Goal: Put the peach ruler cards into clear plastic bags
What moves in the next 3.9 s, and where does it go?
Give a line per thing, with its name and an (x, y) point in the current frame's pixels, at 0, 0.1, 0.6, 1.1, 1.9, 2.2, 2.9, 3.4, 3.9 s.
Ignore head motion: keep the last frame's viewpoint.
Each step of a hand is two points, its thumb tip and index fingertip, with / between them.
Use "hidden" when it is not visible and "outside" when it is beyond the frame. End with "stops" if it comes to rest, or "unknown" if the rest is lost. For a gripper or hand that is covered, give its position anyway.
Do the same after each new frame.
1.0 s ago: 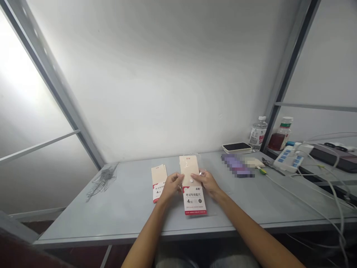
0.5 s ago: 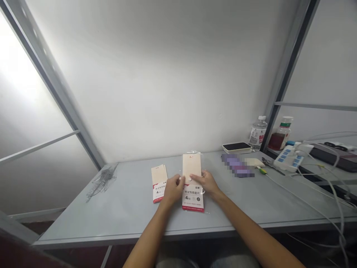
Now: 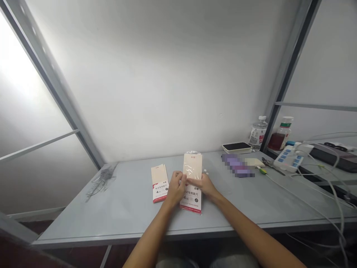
peach ruler card in clear bag: (192, 182) (192, 183) (192, 184) (186, 187) (188, 187) stops
peach ruler card: (160, 183) (160, 183) (160, 183) (160, 183) (161, 182) (161, 184) (153, 180) (154, 180) (159, 171)
clear plastic bag: hidden hidden hidden hidden (210, 177) (209, 171) (210, 176) (210, 177) (206, 168)
left hand: (186, 176)/(186, 183) (187, 176)/(186, 180) (188, 177)/(189, 183) (183, 179)/(179, 186) (169, 183)/(156, 181) (169, 184)/(154, 181) (160, 181)/(146, 171) (159, 178)/(144, 169) (164, 168)/(156, 164)
right hand: (189, 180)/(187, 178) (189, 180)/(187, 178) (191, 174)/(189, 181) (198, 174)/(198, 169) (205, 176)/(217, 174) (206, 177)/(218, 170) (214, 172)/(211, 170) (214, 171)/(212, 171) (207, 166)/(207, 166)

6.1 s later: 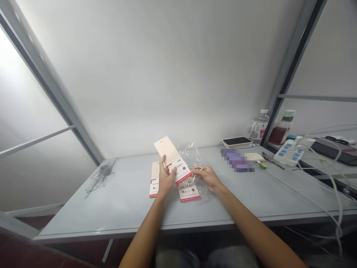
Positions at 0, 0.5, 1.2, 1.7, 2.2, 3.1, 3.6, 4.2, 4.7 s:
peach ruler card: (173, 160) (178, 165) (185, 173) (188, 177) (187, 170) (187, 172) (189, 172) (190, 172) (189, 175)
clear plastic bag: (196, 170) (195, 168) (195, 170) (194, 173) (193, 169) (189, 171) (189, 172) (190, 171) (189, 174)
right hand: (192, 171)/(191, 170) (193, 168)/(192, 168) (193, 168)/(193, 169) (193, 169)/(193, 169) (191, 170)/(187, 171) (189, 172)/(188, 171) (187, 176)/(186, 174) (189, 174)/(187, 174) (187, 178)/(185, 177)

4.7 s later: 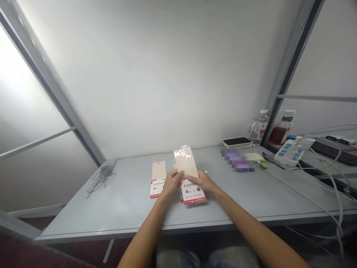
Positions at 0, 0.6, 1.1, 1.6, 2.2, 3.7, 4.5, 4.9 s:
peach ruler card: (189, 175) (186, 174) (189, 188) stops
peach ruler card: (158, 179) (158, 179) (158, 179) (162, 178) (162, 160) (186, 174) (177, 168) (180, 171)
clear plastic bag: (189, 174) (186, 175) (187, 183) stops
clear plastic bag: hidden hidden hidden (210, 179) (201, 163) (198, 185) (194, 186) (199, 186)
left hand: (184, 171)/(183, 179) (183, 172)/(181, 181) (170, 177)/(165, 173) (167, 179)/(155, 178) (162, 165)/(159, 164) (184, 175)/(187, 178) (177, 169)/(179, 174) (179, 171)/(180, 169)
right hand: (188, 178)/(185, 177) (188, 174)/(188, 178) (198, 175)/(204, 168) (202, 173)/(212, 171) (203, 162)/(202, 163) (189, 177)/(186, 177) (190, 176)/(190, 175) (190, 175)/(189, 172)

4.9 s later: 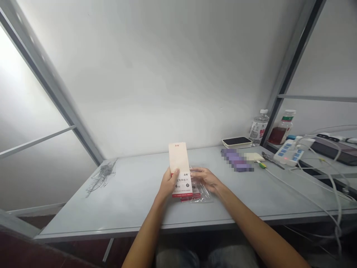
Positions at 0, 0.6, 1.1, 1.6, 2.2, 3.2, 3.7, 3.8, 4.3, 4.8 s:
peach ruler card: (180, 170) (178, 171) (180, 172) (169, 164) (168, 163) (184, 173) (181, 173) (182, 175) (183, 176) (185, 178)
clear plastic bag: (199, 185) (194, 183) (198, 184) (195, 180) (194, 176) (198, 173) (198, 174) (197, 176) (199, 176) (199, 181)
left hand: (179, 170)/(180, 168) (178, 170)/(178, 175) (180, 171)/(180, 178) (169, 166)/(170, 174) (166, 165)/(167, 174) (183, 173)/(184, 173) (181, 173)/(183, 171) (182, 174)/(183, 171) (183, 175)/(184, 173) (185, 176)/(186, 176)
right hand: (190, 175)/(189, 171) (189, 176)/(191, 176) (190, 173)/(192, 173) (190, 175)/(190, 175) (190, 175)/(188, 171) (192, 168)/(191, 166) (193, 167)/(192, 165) (193, 167)/(191, 165) (194, 166)/(193, 162) (193, 168)/(191, 167)

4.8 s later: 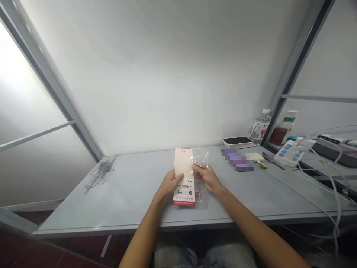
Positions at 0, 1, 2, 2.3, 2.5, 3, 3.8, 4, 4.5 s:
peach ruler card: (184, 176) (184, 194) (188, 180) (185, 174) (187, 175) (189, 172) (190, 174) (191, 175) (189, 176)
clear plastic bag: (199, 179) (196, 190) (191, 180) (187, 174) (188, 174) (189, 171) (190, 172) (191, 174) (189, 176)
left hand: (185, 175)/(186, 174) (181, 173)/(182, 170) (182, 169)/(178, 180) (177, 166)/(175, 177) (179, 170)/(175, 180) (177, 169)/(177, 178) (185, 172)/(179, 178) (185, 170)/(183, 173) (185, 170)/(185, 177)
right hand: (193, 166)/(191, 165) (188, 176)/(187, 179) (190, 171)/(187, 169) (188, 173)/(187, 173) (190, 171)/(188, 172) (187, 174)/(186, 176) (187, 175)/(186, 177) (189, 171)/(187, 177) unknown

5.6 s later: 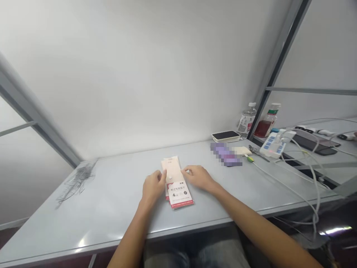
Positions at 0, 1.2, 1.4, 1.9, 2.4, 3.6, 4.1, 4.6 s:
peach ruler card: (176, 182) (176, 181) (174, 181) (173, 173) (179, 173) (183, 179) (181, 178) (179, 166)
clear plastic bag: (176, 182) (176, 180) (174, 180) (173, 173) (178, 173) (183, 178) (181, 178) (179, 165)
left hand: (165, 171)/(160, 182) (172, 174)/(165, 181) (168, 174)/(164, 181) (167, 170)/(165, 176) (172, 177)/(174, 169) (175, 176)/(174, 186) (175, 176)/(174, 184) (167, 165)/(165, 161)
right hand: (183, 170)/(184, 175) (182, 164)/(192, 167) (181, 168)/(190, 170) (179, 170)/(183, 171) (178, 169)/(177, 176) (183, 174)/(186, 179) (180, 173)/(182, 179) (179, 164)/(176, 172)

